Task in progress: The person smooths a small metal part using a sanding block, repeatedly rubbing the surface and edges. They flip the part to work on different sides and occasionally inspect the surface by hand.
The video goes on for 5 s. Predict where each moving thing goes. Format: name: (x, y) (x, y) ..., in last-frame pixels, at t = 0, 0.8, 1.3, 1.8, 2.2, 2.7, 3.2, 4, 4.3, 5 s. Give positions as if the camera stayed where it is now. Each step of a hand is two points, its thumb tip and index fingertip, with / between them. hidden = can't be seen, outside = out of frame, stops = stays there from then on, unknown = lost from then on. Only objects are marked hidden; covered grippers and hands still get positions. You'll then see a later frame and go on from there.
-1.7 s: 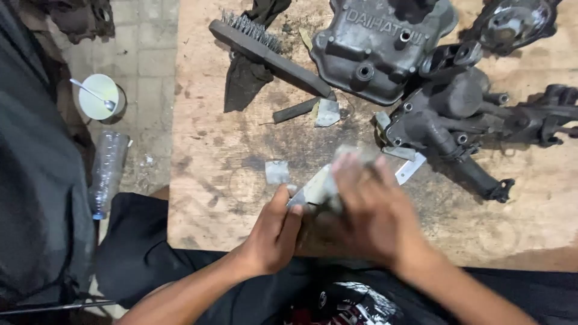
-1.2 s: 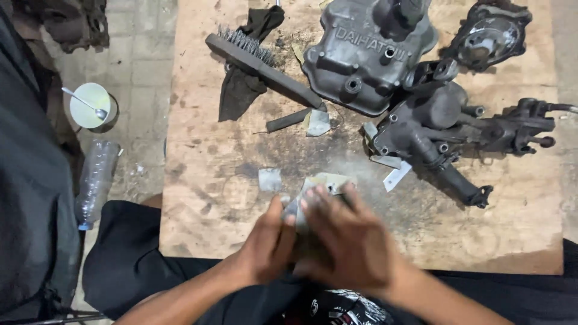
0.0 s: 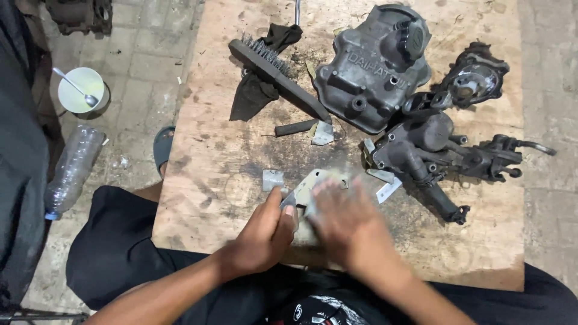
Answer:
flat angled metal plate with holes: (304, 189) (309, 189) (310, 189) (313, 192) (316, 199) (317, 202) (316, 205) (315, 202) (315, 200) (317, 198)
grey sanding block: (316, 206) (334, 189) (335, 191) (352, 178) (350, 181) (347, 183) (336, 190) (349, 191) (338, 200) (359, 189)
left hand: (293, 212)/(295, 215) (295, 212)/(297, 203) (292, 213)/(296, 210) (294, 218)/(297, 215) (305, 229)/(305, 224) (306, 240)/(306, 227) (305, 241)/(300, 231) (303, 236)/(299, 225) (305, 225)/(305, 218) (306, 229)/(308, 216)
right hand: (309, 217)/(315, 195) (323, 201)/(340, 176) (339, 208)/(335, 181) (355, 187)/(354, 165) (348, 187)/(347, 176) (346, 189)/(346, 178) (344, 196)/(333, 189) (352, 195)/(347, 183) (339, 202)/(332, 190) (355, 188)/(353, 178)

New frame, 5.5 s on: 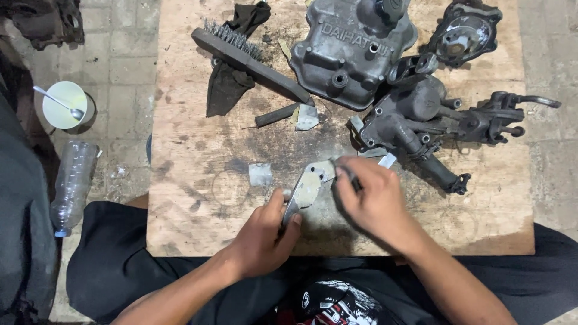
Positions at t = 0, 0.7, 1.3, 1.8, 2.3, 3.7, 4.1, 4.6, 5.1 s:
flat angled metal plate with holes: (307, 187) (305, 189) (305, 190) (305, 190) (305, 190) (300, 187) (296, 187) (291, 174) (293, 173)
grey sanding block: (349, 175) (348, 173) (349, 173) (346, 176) (350, 182) (331, 190) (331, 204) stops
thin steel cutter blade: (387, 162) (387, 162) (387, 162) (387, 162) (387, 162) (387, 162) (390, 160) (380, 177) (375, 197)
left hand: (300, 219)/(300, 208) (298, 224)/(294, 216) (295, 225)/(295, 216) (294, 224)/(291, 217) (294, 220)/(300, 212) (295, 220)/(300, 220) (280, 218)/(281, 195) (300, 208)/(301, 172) (305, 207)/(304, 173)
right hand: (343, 169)/(335, 169) (342, 172)/(335, 166) (343, 175)/(339, 164) (340, 176)/(334, 169) (343, 179)/(337, 176) (330, 194)/(322, 181) (398, 191)/(380, 167) (398, 195)/(379, 175) (371, 205)/(373, 199)

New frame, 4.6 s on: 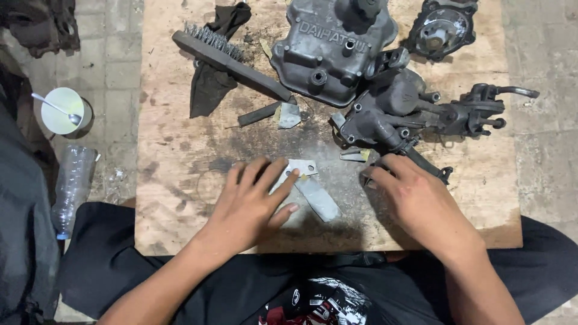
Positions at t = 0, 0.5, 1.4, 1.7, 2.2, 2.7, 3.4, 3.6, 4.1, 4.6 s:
flat angled metal plate with holes: (284, 172) (285, 172) (284, 171) (283, 171) (279, 175) (298, 182) (290, 186) (291, 186) (296, 186) (299, 187)
thin steel cutter blade: (370, 175) (363, 195) (340, 179) (355, 183) (333, 178) (309, 158) (297, 164) (298, 160) (301, 164) (306, 163)
left hand: (293, 207)/(292, 170) (298, 205)/(296, 172) (302, 200)/(302, 160) (299, 199)/(296, 166) (283, 191)/(273, 164) (285, 215)/(292, 191) (297, 235)/(295, 192) (302, 241)/(297, 198) (301, 234)/(298, 196) (305, 238)/(302, 199)
right hand: (390, 192)/(371, 173) (360, 202)/(362, 196) (348, 194)/(346, 184) (360, 197)/(366, 194) (350, 188)/(346, 182) (316, 163)/(311, 159) (316, 178)/(301, 163) (319, 170)/(305, 161) (320, 172)/(306, 163) (324, 172)/(313, 163)

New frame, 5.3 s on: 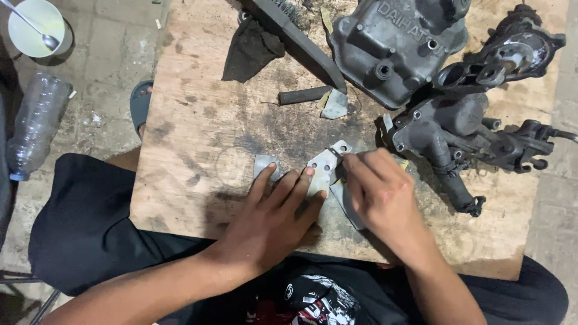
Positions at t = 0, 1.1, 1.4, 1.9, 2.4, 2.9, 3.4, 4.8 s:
thin steel cutter blade: (338, 155) (330, 162) (332, 161) (336, 159) (340, 158) (346, 160) (344, 168) (342, 170)
right hand: (357, 170)/(345, 157) (344, 181)/(336, 165) (346, 176)/(337, 161) (354, 178)/(343, 160) (356, 178)/(346, 161) (362, 181)/(351, 163) (358, 188)/(348, 174) (354, 190)/(347, 173)

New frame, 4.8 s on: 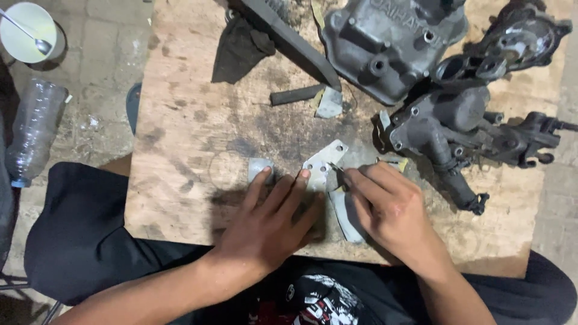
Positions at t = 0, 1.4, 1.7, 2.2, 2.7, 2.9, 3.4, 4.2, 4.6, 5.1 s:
flat angled metal plate with holes: (316, 179) (315, 180) (315, 179) (315, 177) (317, 169) (315, 165) (317, 176) (321, 201) stops
grey sanding block: (347, 216) (347, 216) (347, 216) (347, 216) (347, 216) (347, 216) (352, 205) (353, 176) (355, 174) (363, 174)
thin steel cutter blade: (340, 171) (341, 171) (348, 168) (345, 170) (378, 152) (385, 168) stops
left hand: (314, 234)/(320, 195) (316, 238)/(318, 198) (316, 241)/(317, 195) (315, 237)/(318, 196) (340, 228)/(337, 172) (331, 218)/(327, 171) (322, 214)/(319, 167) (312, 238)/(322, 190) (312, 235)/(320, 193) (324, 247)/(321, 190)
right hand: (353, 191)/(345, 174) (356, 188)/(345, 171) (357, 182)/(348, 167) (353, 185)/(344, 168) (382, 167)/(377, 145) (350, 182)/(358, 167) (341, 207)/(338, 183) (337, 185)/(348, 150) (340, 180)/(352, 162) (348, 173)/(354, 169)

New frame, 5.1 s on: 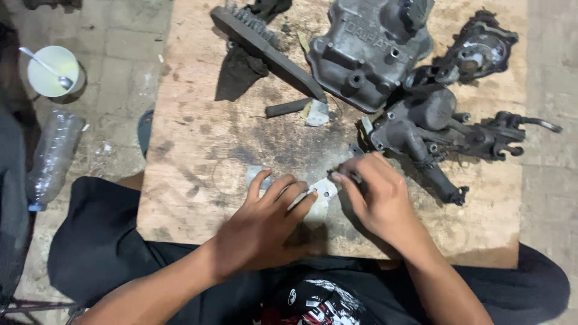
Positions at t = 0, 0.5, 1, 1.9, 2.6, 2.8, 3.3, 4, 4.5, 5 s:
flat angled metal plate with holes: (319, 204) (321, 204) (325, 207) (325, 207) (328, 206) (327, 209) (325, 214) (329, 207) stops
grey sanding block: (347, 175) (344, 174) (343, 175) (349, 177) (354, 179) (337, 185) (337, 187) (358, 178) (359, 179) (353, 184)
left hand: (321, 248)/(314, 194) (313, 261)/(315, 197) (319, 259)/(317, 205) (318, 260)/(318, 205) (318, 261)/(314, 214) (315, 258)/(314, 207) (315, 261)/(317, 212) (324, 261)/(321, 204) (322, 255)/(321, 209) (322, 258)/(317, 222)
right hand: (337, 179)/(342, 174) (336, 173)/(342, 172) (352, 174)/(340, 181) (340, 179)/(354, 186) (343, 178)/(362, 187) (320, 188)/(346, 201) (327, 191)/(343, 203) (342, 173)/(363, 192) (346, 172)/(359, 186) (347, 176)/(358, 193)

